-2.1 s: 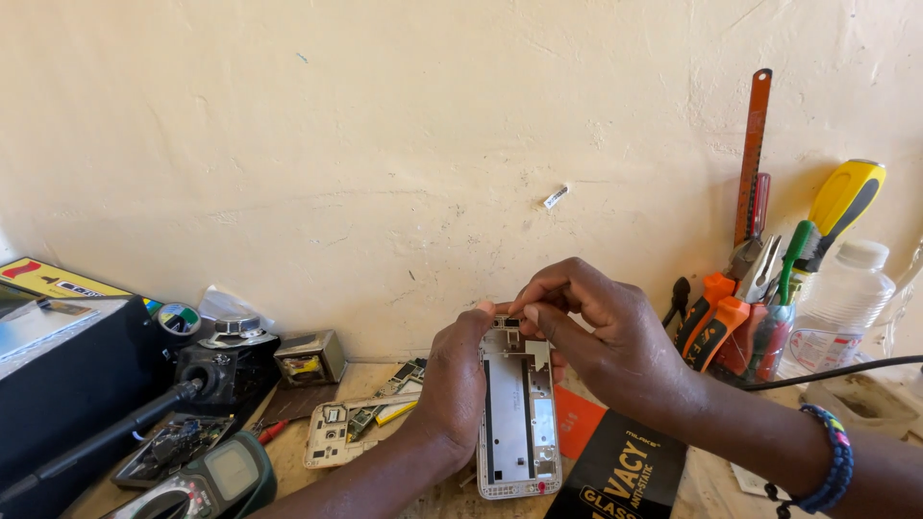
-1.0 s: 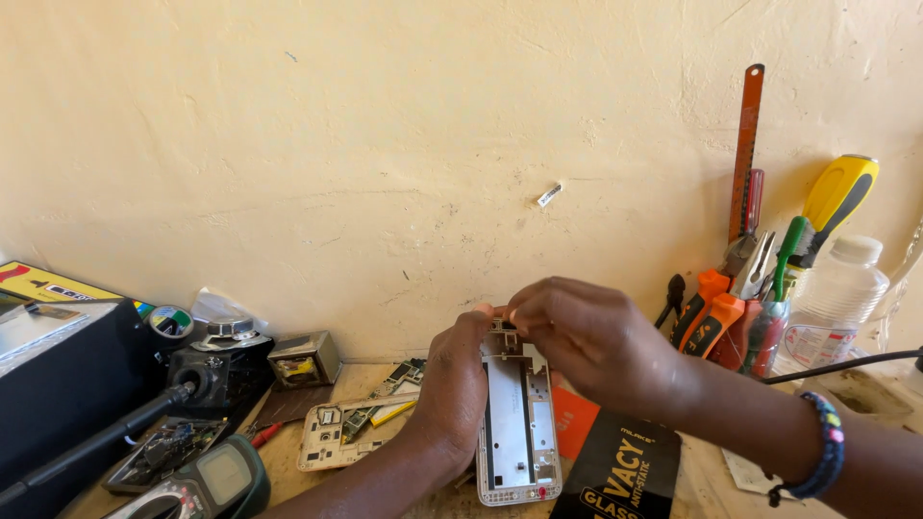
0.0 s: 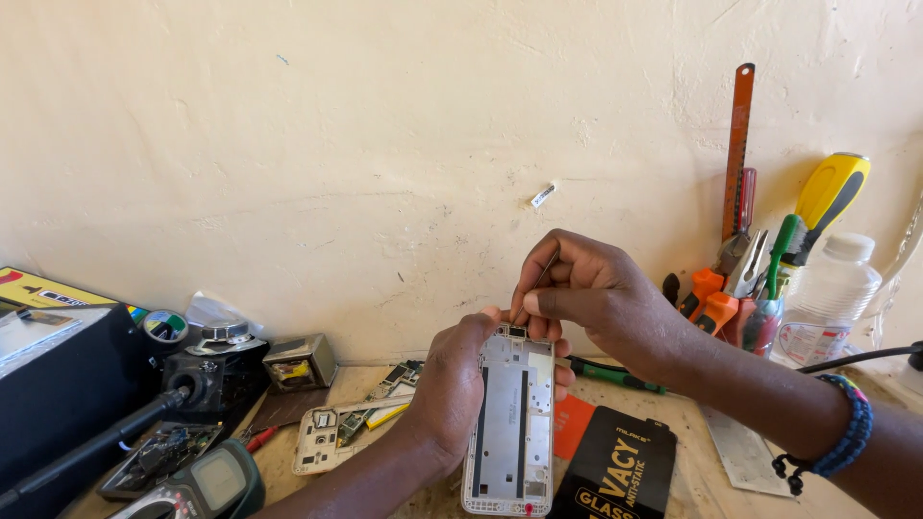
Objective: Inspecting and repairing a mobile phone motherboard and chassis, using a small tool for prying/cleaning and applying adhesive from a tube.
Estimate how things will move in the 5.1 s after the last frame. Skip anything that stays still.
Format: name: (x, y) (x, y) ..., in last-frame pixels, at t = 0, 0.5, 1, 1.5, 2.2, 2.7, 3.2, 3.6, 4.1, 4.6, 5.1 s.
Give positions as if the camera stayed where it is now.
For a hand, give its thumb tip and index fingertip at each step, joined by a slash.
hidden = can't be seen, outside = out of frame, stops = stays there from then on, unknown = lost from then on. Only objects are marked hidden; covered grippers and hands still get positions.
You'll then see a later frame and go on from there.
white and silver phone chassis: (509, 421) (507, 422) (458, 416) (423, 391) (465, 431) (480, 434) (478, 428) (479, 428) (480, 416) stops
thin metal prying tool: (521, 313) (535, 282) (531, 286) (509, 368) (552, 374) (550, 380) (549, 386) (546, 385) stops
left hand: (497, 308)/(550, 331) (499, 309)/(552, 336) (494, 303)/(541, 354) (444, 265)/(486, 323) (520, 398)/(518, 383) (540, 417)/(517, 390) (531, 404)/(517, 355) (532, 404)/(516, 352) (533, 413)/(501, 393) (536, 408)/(509, 398) (531, 408)/(500, 395)
right hand: (525, 298)/(525, 296) (526, 301)/(525, 290) (529, 298)/(520, 291) (524, 326)/(514, 314) (557, 352)/(546, 345) (562, 368)/(564, 367) (567, 377)/(559, 377) (566, 376)/(556, 379) (565, 378)/(556, 383) (586, 381)/(558, 390) (599, 391)/(556, 388)

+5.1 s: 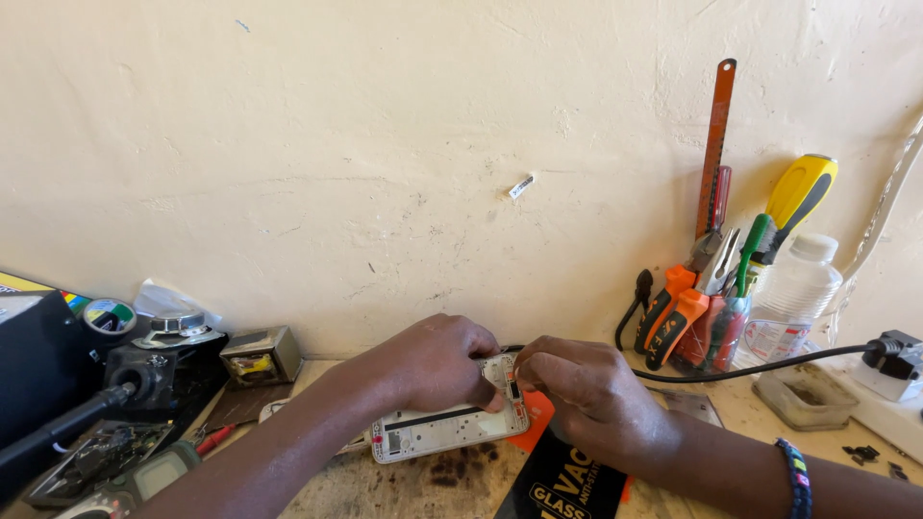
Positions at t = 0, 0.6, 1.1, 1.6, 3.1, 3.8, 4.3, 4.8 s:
left hand: (501, 404)/(470, 391) (503, 403)/(477, 392) (508, 404)/(495, 369) (507, 406)/(493, 377) (508, 406)/(502, 347) (509, 406)/(501, 378) (506, 403)/(500, 371) (505, 405)/(466, 383)
right hand: (570, 387)/(527, 384) (554, 377)/(535, 391) (534, 363)/(523, 375) (524, 361)/(532, 368) (539, 357)/(529, 365) (543, 354)/(523, 333) (526, 359)/(530, 358) (531, 370)/(531, 375)

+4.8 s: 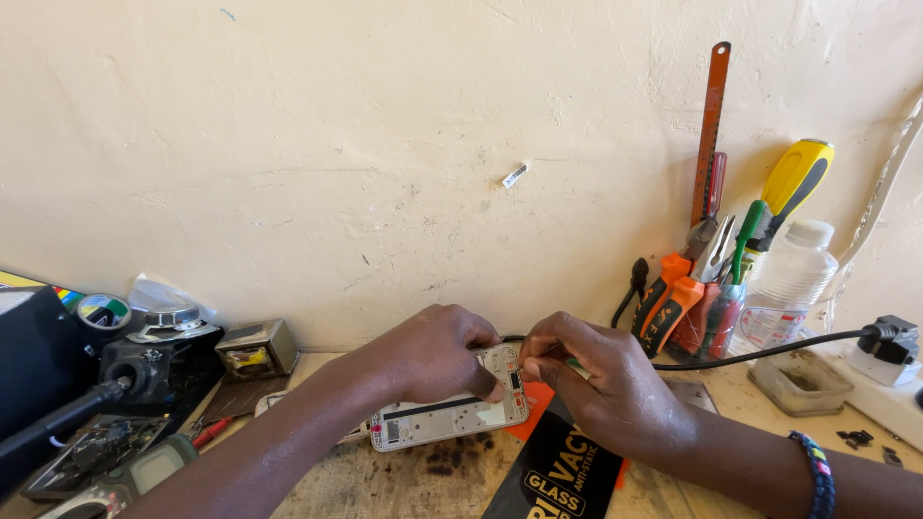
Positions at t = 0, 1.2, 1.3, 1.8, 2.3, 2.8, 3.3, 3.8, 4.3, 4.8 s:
thin metal prying tool: (521, 365) (509, 377) (512, 374) (507, 378) (508, 365) (509, 365) (509, 364) (506, 368) (509, 363) (516, 355)
left hand: (502, 395)/(462, 373) (490, 390)/(480, 389) (495, 390)/(490, 385) (488, 389)/(476, 387) (490, 386)/(488, 390) (493, 390)/(479, 392) (494, 391)/(485, 389) (494, 389)/(487, 391) (495, 390)/(467, 385) (502, 390)/(488, 358)
right hand: (527, 359)/(527, 364) (539, 370)/(534, 397) (559, 369)/(533, 385) (535, 378)/(524, 396) (530, 359)/(516, 368) (533, 363)/(514, 360) (536, 377)/(511, 364) (529, 382)/(504, 358) (532, 354)/(512, 356) (530, 333)/(510, 349)

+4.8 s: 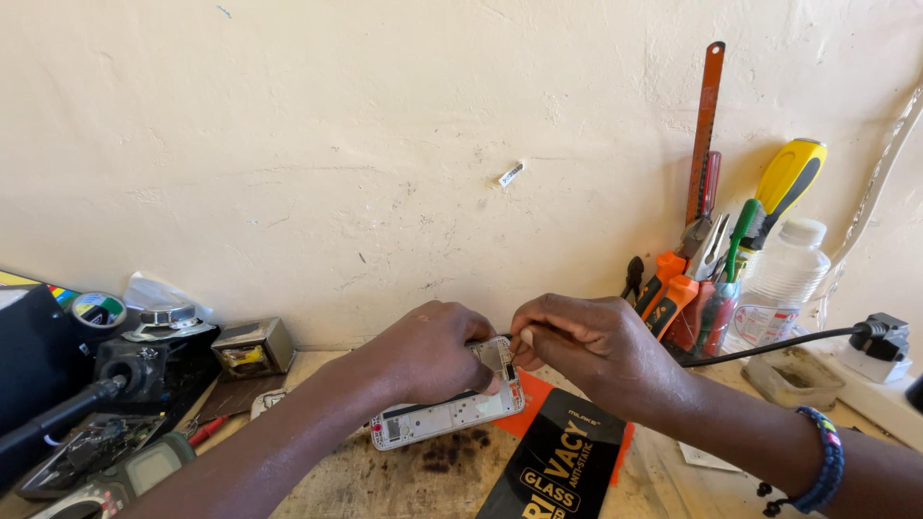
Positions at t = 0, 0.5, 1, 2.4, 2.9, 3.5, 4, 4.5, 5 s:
left hand: (501, 385)/(487, 355) (491, 366)/(498, 338) (493, 368)/(503, 340) (500, 389)/(478, 380) (501, 387)/(476, 379) (492, 384)/(484, 383) (492, 386)/(481, 383) (490, 367)/(499, 341) (493, 369)/(499, 342)
right hand: (528, 329)/(509, 344) (529, 324)/(509, 330) (533, 318)/(514, 314) (536, 346)/(520, 344) (535, 349)/(520, 351) (535, 371)/(511, 354) (531, 364)/(507, 353) (529, 333)/(513, 335) (529, 330)/(513, 331)

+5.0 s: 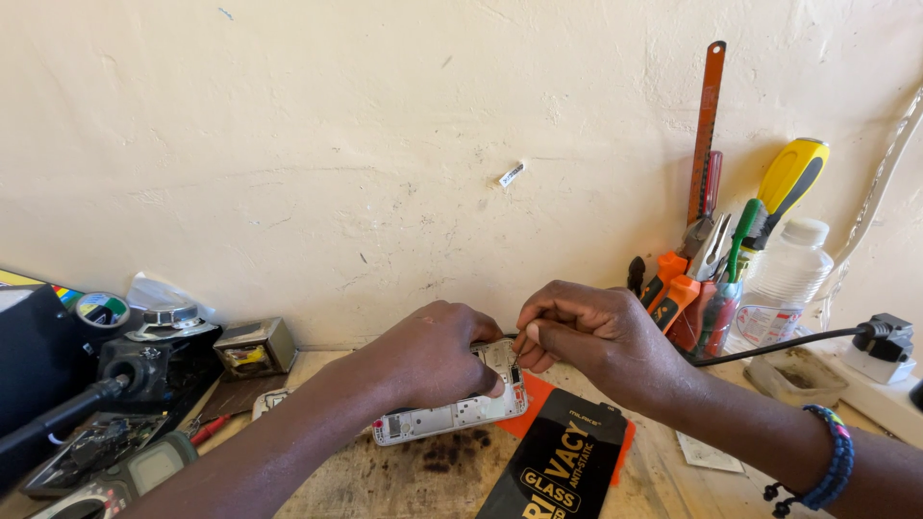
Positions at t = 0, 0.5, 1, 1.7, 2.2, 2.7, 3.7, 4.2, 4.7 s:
right hand: (530, 329)/(514, 330) (532, 324)/(516, 321) (534, 322)/(517, 319) (527, 329)/(521, 310) (528, 323)/(519, 308) (527, 321)/(517, 308) (529, 322)/(518, 307) (530, 325)/(518, 309) (529, 321)/(524, 313)

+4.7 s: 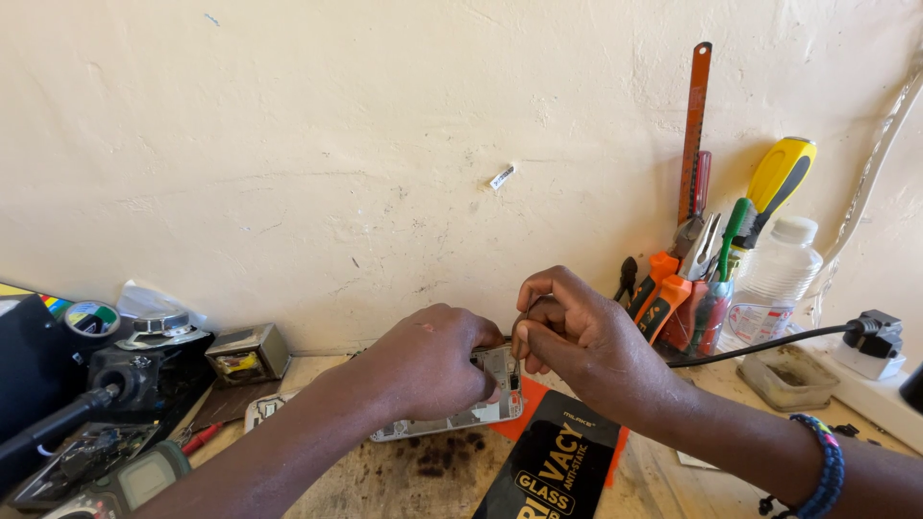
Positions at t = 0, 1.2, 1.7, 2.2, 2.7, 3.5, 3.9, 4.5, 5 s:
white and silver phone chassis: (444, 405) (453, 387) (451, 385) (450, 384) stops
left hand: (494, 387)/(500, 355) (494, 375)/(505, 378) (489, 371)/(508, 376) (494, 371)/(511, 378) (486, 364)/(512, 376) stops
right hand: (521, 323)/(516, 316) (526, 319)/(524, 310) (527, 320)/(527, 311) (530, 315)/(529, 306) (531, 316)/(532, 306) (530, 318)/(528, 308) (533, 317)/(529, 308) (534, 310)/(534, 302) (535, 313)/(534, 301)

